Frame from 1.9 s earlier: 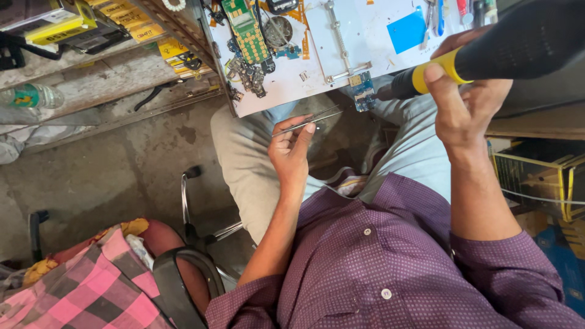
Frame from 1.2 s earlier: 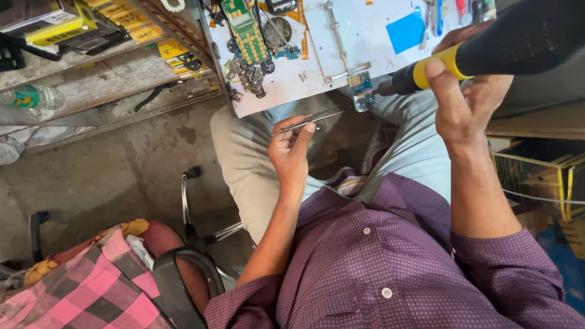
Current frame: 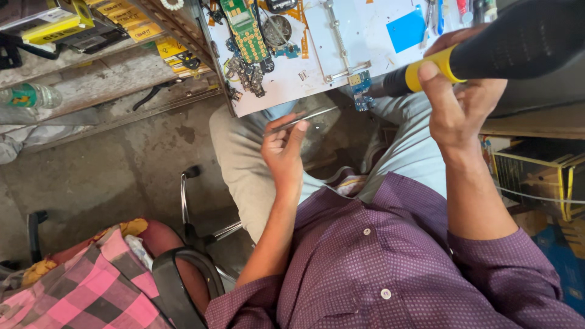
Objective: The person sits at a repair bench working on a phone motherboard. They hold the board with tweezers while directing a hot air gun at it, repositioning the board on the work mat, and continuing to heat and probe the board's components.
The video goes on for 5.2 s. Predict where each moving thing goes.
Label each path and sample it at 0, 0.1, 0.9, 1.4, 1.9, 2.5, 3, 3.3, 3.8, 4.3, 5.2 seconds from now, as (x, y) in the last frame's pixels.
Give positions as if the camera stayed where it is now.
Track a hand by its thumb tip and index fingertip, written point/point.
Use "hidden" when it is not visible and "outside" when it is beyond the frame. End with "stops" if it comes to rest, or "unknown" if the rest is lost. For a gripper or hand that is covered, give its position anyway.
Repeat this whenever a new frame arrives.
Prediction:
black and yellow hot air gun: (442, 67) (450, 79) (466, 113) (550, 70) (551, 73) (557, 61) (566, 44) (559, 52) (484, 79) (466, 80) (458, 83)
metal tweezers: (302, 119) (298, 113) (301, 95) (286, 104) (303, 121) (302, 118) (300, 118) (300, 116) (306, 122) (313, 129) (317, 128)
left hand: (302, 124)/(293, 117) (295, 119)/(285, 112) (306, 105)/(292, 90) (289, 112)/(276, 102) (306, 127)/(295, 119) (304, 126)/(293, 117) (303, 123)/(291, 115) (303, 123)/(291, 115) (304, 130)/(299, 120) (307, 134)/(306, 125) (313, 137)/(306, 129)
right hand: (426, 71)/(452, 48) (440, 81)/(461, 53) (493, 124)/(490, 91) (533, 88)/(571, 48) (518, 75)/(564, 48) (556, 72)/(549, 49) (563, 66)/(565, 39) (559, 68)/(553, 59) (464, 86)/(506, 61) (444, 83)/(478, 64) (439, 87)/(472, 65)

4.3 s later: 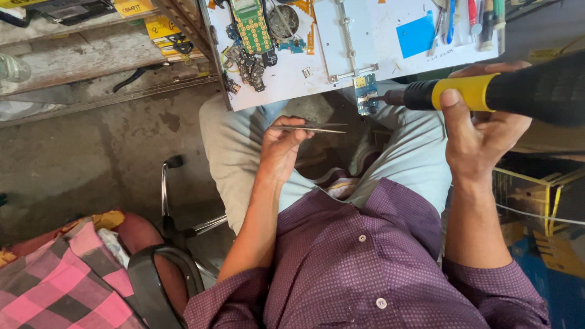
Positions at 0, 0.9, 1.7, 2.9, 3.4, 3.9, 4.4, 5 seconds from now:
black and yellow hot air gun: (468, 93) (461, 96) (470, 94) (468, 85) (464, 82) (457, 81) (458, 82) (451, 81)
metal tweezers: (307, 128) (311, 128) (309, 131) (319, 129) (317, 131) stops
left hand: (301, 133)/(300, 124) (307, 136)/(300, 128) (304, 138)/(299, 131) (313, 134)/(320, 125) (309, 129)/(316, 129) (308, 125)/(316, 122) (310, 123)/(316, 122) (308, 123)/(318, 114)
right hand: (446, 94)/(482, 79) (441, 98)/(476, 79) (449, 96)/(488, 76) (447, 86)/(486, 72) (441, 85)/(477, 68) (436, 81)/(471, 63) (437, 82)/(470, 64) (429, 83)/(461, 68)

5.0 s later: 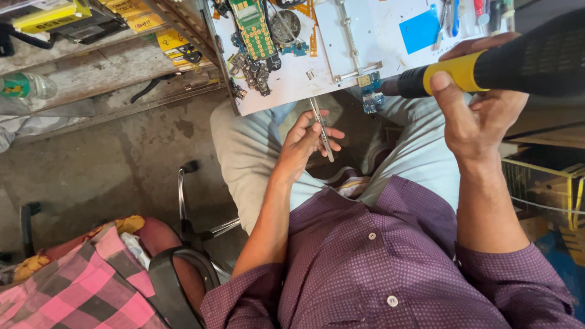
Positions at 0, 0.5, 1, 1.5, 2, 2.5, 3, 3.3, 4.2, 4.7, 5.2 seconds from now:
black and yellow hot air gun: (459, 73) (456, 73) (454, 73) (452, 74) (452, 73) (464, 72) (474, 80) (470, 81) (459, 84) (452, 86) (445, 88)
right hand: (436, 77)/(468, 60) (434, 76)/(468, 58) (431, 77)/(466, 58) (430, 76)/(462, 58) (430, 76)/(463, 58) (443, 75)/(474, 54) (453, 86)/(488, 64) (450, 86)/(483, 66) (439, 89)/(470, 68) (431, 91)/(465, 69) (423, 94)/(458, 70)

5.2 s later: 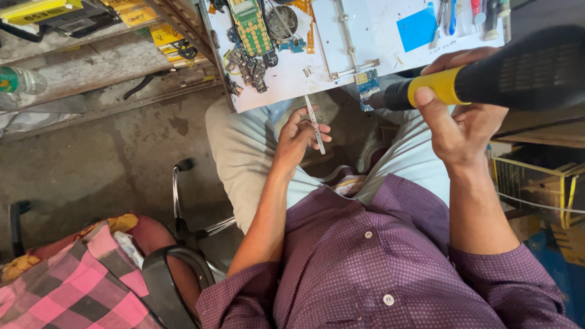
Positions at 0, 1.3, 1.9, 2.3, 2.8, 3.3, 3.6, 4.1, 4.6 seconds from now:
black and yellow hot air gun: (441, 87) (450, 51) (449, 34) (442, 40) (430, 50) (430, 52) (429, 51) (426, 52) (434, 52)
metal tweezers: (315, 125) (315, 118) (346, 107) (340, 112) (343, 110) stops
left hand: (311, 127)/(316, 108) (315, 118)/(317, 111) (344, 102)/(343, 96) (344, 104)/(342, 101) (345, 104)/(343, 102) (349, 103)/(348, 101) stops
right hand: (419, 92)/(455, 68) (427, 55)/(461, 35) (424, 34)/(463, 5) (419, 46)/(447, 25) (403, 56)/(435, 37) (410, 59)/(435, 43) (408, 57)/(433, 40) (406, 58)/(431, 39) (410, 55)/(442, 40)

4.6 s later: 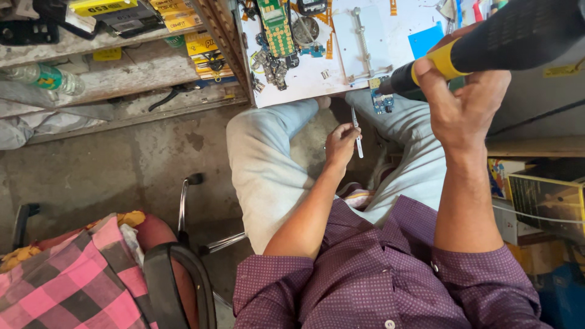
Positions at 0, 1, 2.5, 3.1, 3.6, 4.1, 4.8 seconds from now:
black and yellow hot air gun: (442, 62) (464, 58) (469, 52) (493, 68) (453, 70) (492, 102) (472, 113)
metal tweezers: (356, 132) (356, 133) (356, 135) (355, 134) (349, 131) (335, 151) (446, 77)
left hand: (359, 126)/(359, 124) (359, 127)/(359, 126) (358, 128)/(358, 128) (357, 127)/(357, 126) (350, 126)/(350, 124) (338, 157)/(340, 156) (491, 106)/(437, 104)
right hand: (420, 65)/(449, 50) (441, 57)/(474, 42) (449, 57)/(487, 40) (475, 68)/(513, 51) (434, 72)/(465, 57) (467, 103)/(517, 90) (364, 195)/(361, 183)

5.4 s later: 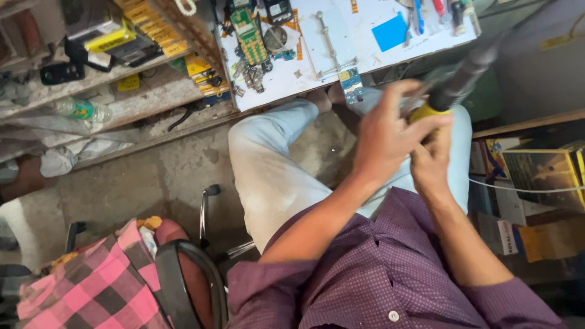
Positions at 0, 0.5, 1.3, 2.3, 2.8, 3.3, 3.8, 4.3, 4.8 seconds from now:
black and yellow hot air gun: (431, 111) (385, 97) (352, 110) (338, 113) stops
metal tweezers: (418, 95) (303, 144) (299, 146) (291, 149) stops
left hand: (437, 119)/(410, 91) (309, 143)/(311, 132) (298, 145)/(305, 142) (287, 144)/(294, 140) stops
right hand: (409, 134)/(431, 102) (368, 96)/(380, 89) (340, 117)/(349, 106) (332, 122)/(339, 106) (330, 121)/(338, 108) stops

